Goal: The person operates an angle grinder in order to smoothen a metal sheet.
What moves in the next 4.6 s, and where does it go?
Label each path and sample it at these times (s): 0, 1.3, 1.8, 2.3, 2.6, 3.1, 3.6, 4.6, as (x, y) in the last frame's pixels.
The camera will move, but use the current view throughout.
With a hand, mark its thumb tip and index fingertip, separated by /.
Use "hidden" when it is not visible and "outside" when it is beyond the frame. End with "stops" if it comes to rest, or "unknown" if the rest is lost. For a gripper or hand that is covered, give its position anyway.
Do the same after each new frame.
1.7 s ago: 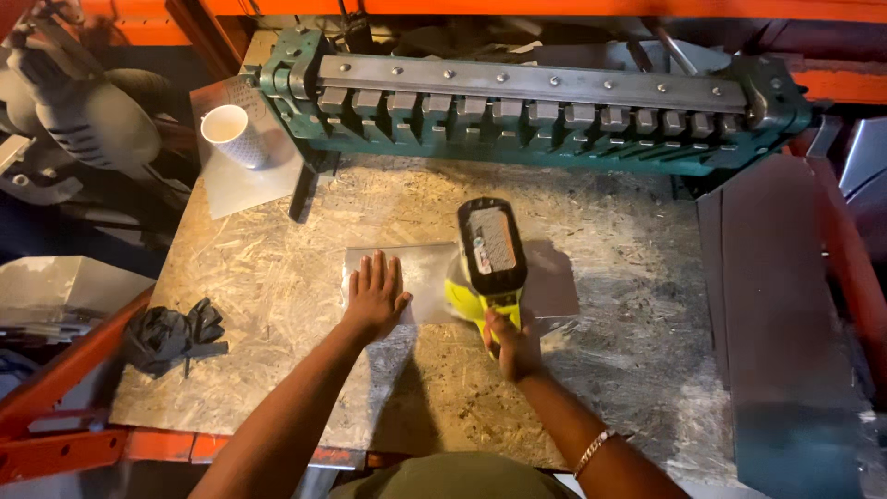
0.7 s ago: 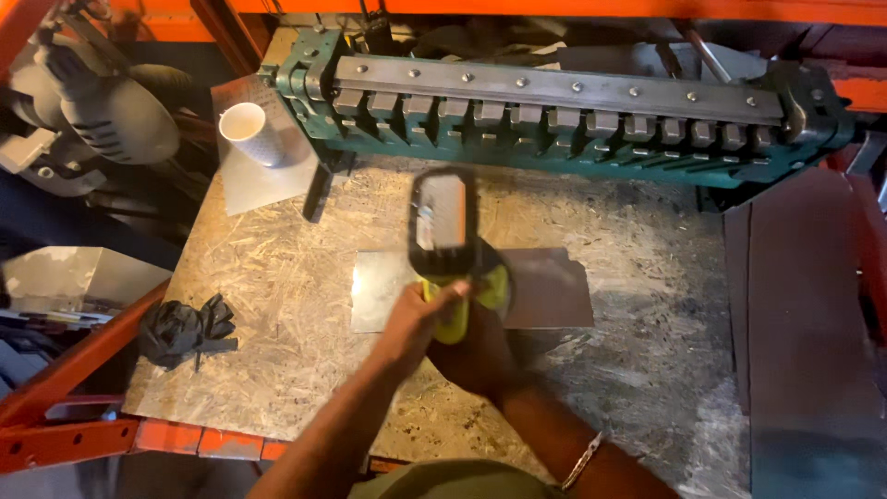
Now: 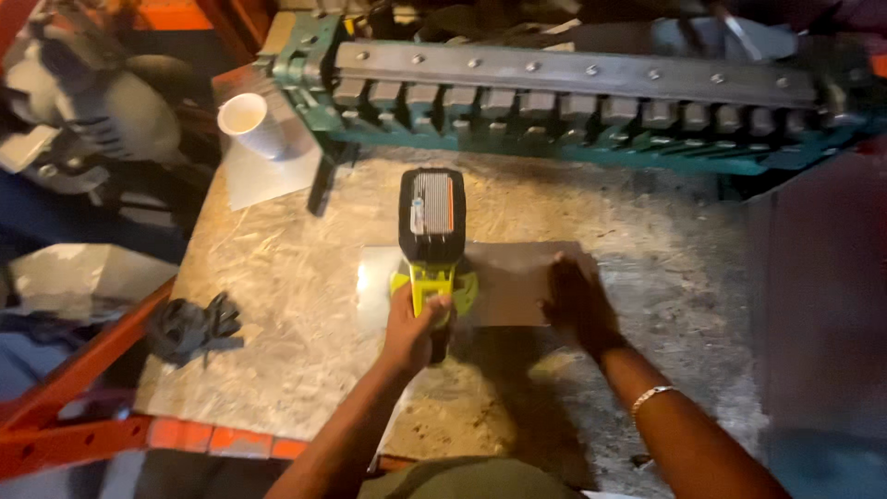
yellow-green cordless sander with black battery: (434, 254) (443, 265) (459, 270) (435, 260) (421, 248) (430, 252) (463, 247) (429, 245)
left hand: (448, 295)/(447, 297) (449, 314)/(447, 316) (458, 319)/(459, 322) (442, 309)/(443, 313) (418, 291)/(422, 296) (430, 293)/(435, 302) (460, 292)/(461, 302) (404, 280)/(417, 300)

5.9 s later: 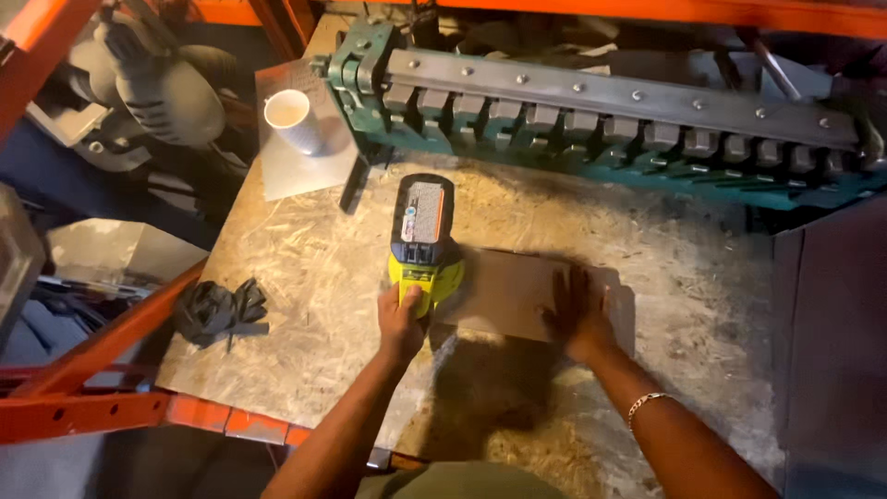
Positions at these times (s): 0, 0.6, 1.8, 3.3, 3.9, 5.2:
yellow-green cordless sander with black battery: (423, 245) (454, 286) (451, 260) (494, 257) (455, 251) (473, 248)
flat rectangular metal sheet: (516, 294) (509, 335) (507, 311) (510, 286) stops
left hand: (417, 284)/(424, 298) (441, 329)/(446, 341) (451, 318)/(438, 322) (478, 307)/(476, 310) (440, 295)/(435, 305) (460, 293)/(457, 300)
right hand: (542, 311)/(557, 273) (536, 351)/(554, 309) (537, 325)/(555, 282) (536, 300)/(559, 260) stops

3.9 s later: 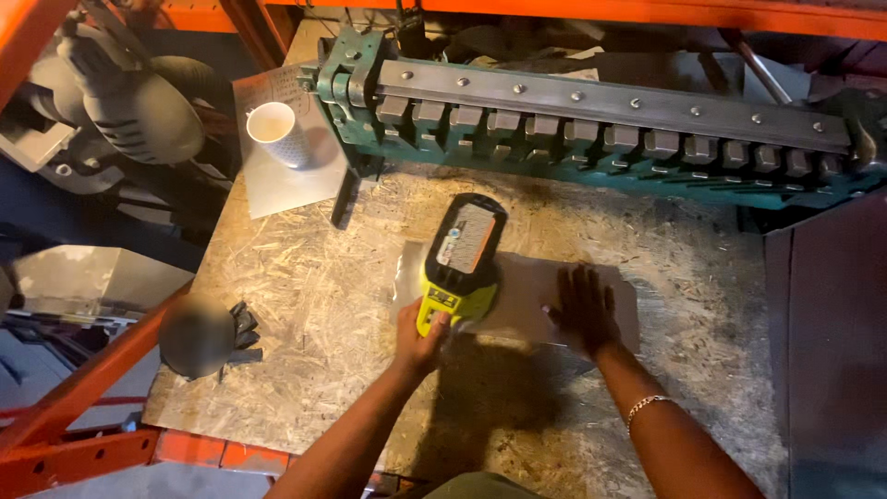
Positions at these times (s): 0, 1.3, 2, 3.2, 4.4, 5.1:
yellow-green cordless sander with black battery: (460, 265) (478, 261) (458, 260) (488, 268) (454, 249) (450, 262)
left hand: (447, 312)/(442, 322) (468, 309)/(463, 315) (445, 308)/(443, 319) (469, 320)/(465, 322) (442, 291)/(439, 309) (436, 312)/(432, 321)

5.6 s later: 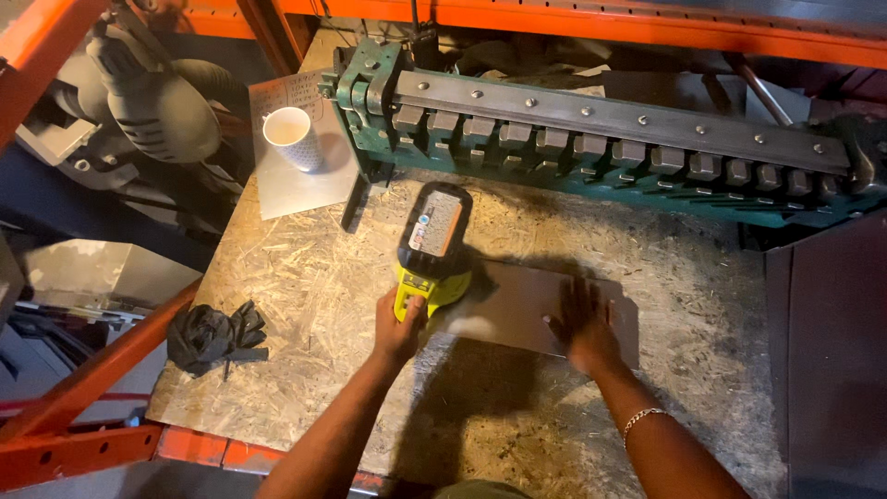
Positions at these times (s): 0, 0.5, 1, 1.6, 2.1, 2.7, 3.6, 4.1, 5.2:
yellow-green cordless sander with black battery: (434, 252) (490, 278) (492, 280) (427, 251) (462, 257) (500, 281) (440, 244) (479, 269) (479, 257)
left hand: (421, 296)/(420, 311) (476, 325)/(471, 331) (471, 325)/(466, 332) (412, 291)/(411, 307) (452, 299)/(448, 314) (479, 328)/(475, 334) (427, 283)/(426, 302) (465, 314)/(463, 321) (463, 300)/(458, 314)

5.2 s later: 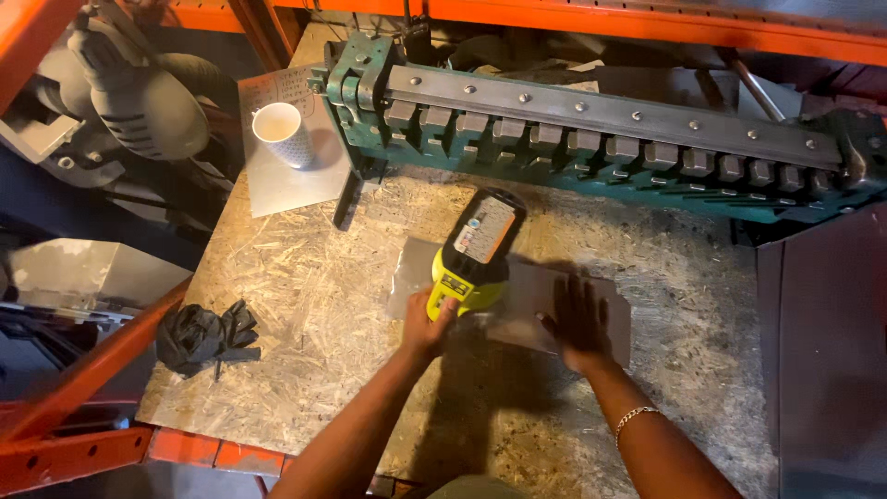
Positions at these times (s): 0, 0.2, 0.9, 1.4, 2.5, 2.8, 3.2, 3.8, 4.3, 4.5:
yellow-green cordless sander with black battery: (474, 255) (448, 247) (430, 269) (455, 280) (434, 292) (430, 297) (441, 302) (430, 307) (433, 266) (432, 248)
left hand: (457, 299)/(452, 313) (432, 287)/(429, 304) (413, 315)/(411, 331) (442, 337)/(439, 338) (417, 349)/(414, 352) (412, 352)/(410, 359) (421, 361)/(425, 365) (399, 359)/(401, 368) (419, 317)/(412, 328) (421, 297)/(415, 304)

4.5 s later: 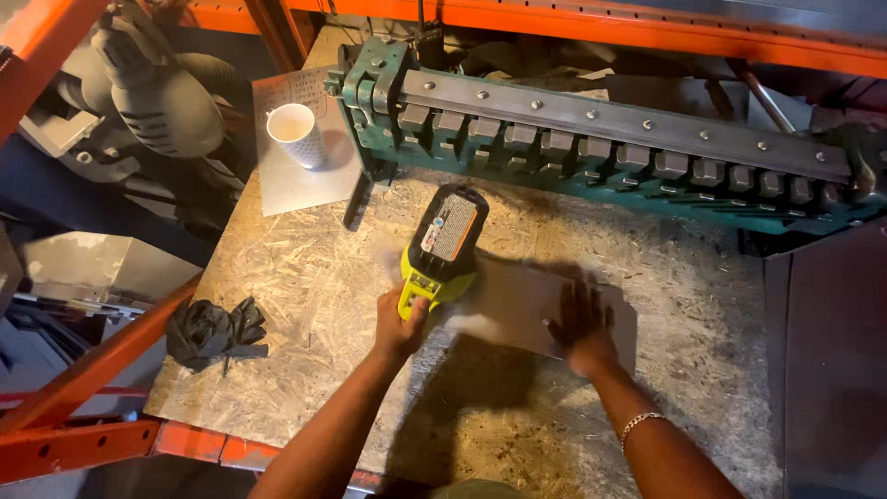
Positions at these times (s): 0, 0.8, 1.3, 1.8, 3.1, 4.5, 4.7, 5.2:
yellow-green cordless sander with black battery: (441, 251) (468, 294) (435, 295) (452, 277) (453, 296) (434, 241) (431, 247) (433, 277)
left hand: (429, 299)/(423, 306) (453, 352)/(447, 352) (419, 354)/(419, 359) (438, 329)/(435, 336) (443, 354)/(441, 358) (424, 285)/(423, 298) (416, 289)/(415, 304) (421, 329)/(418, 334)

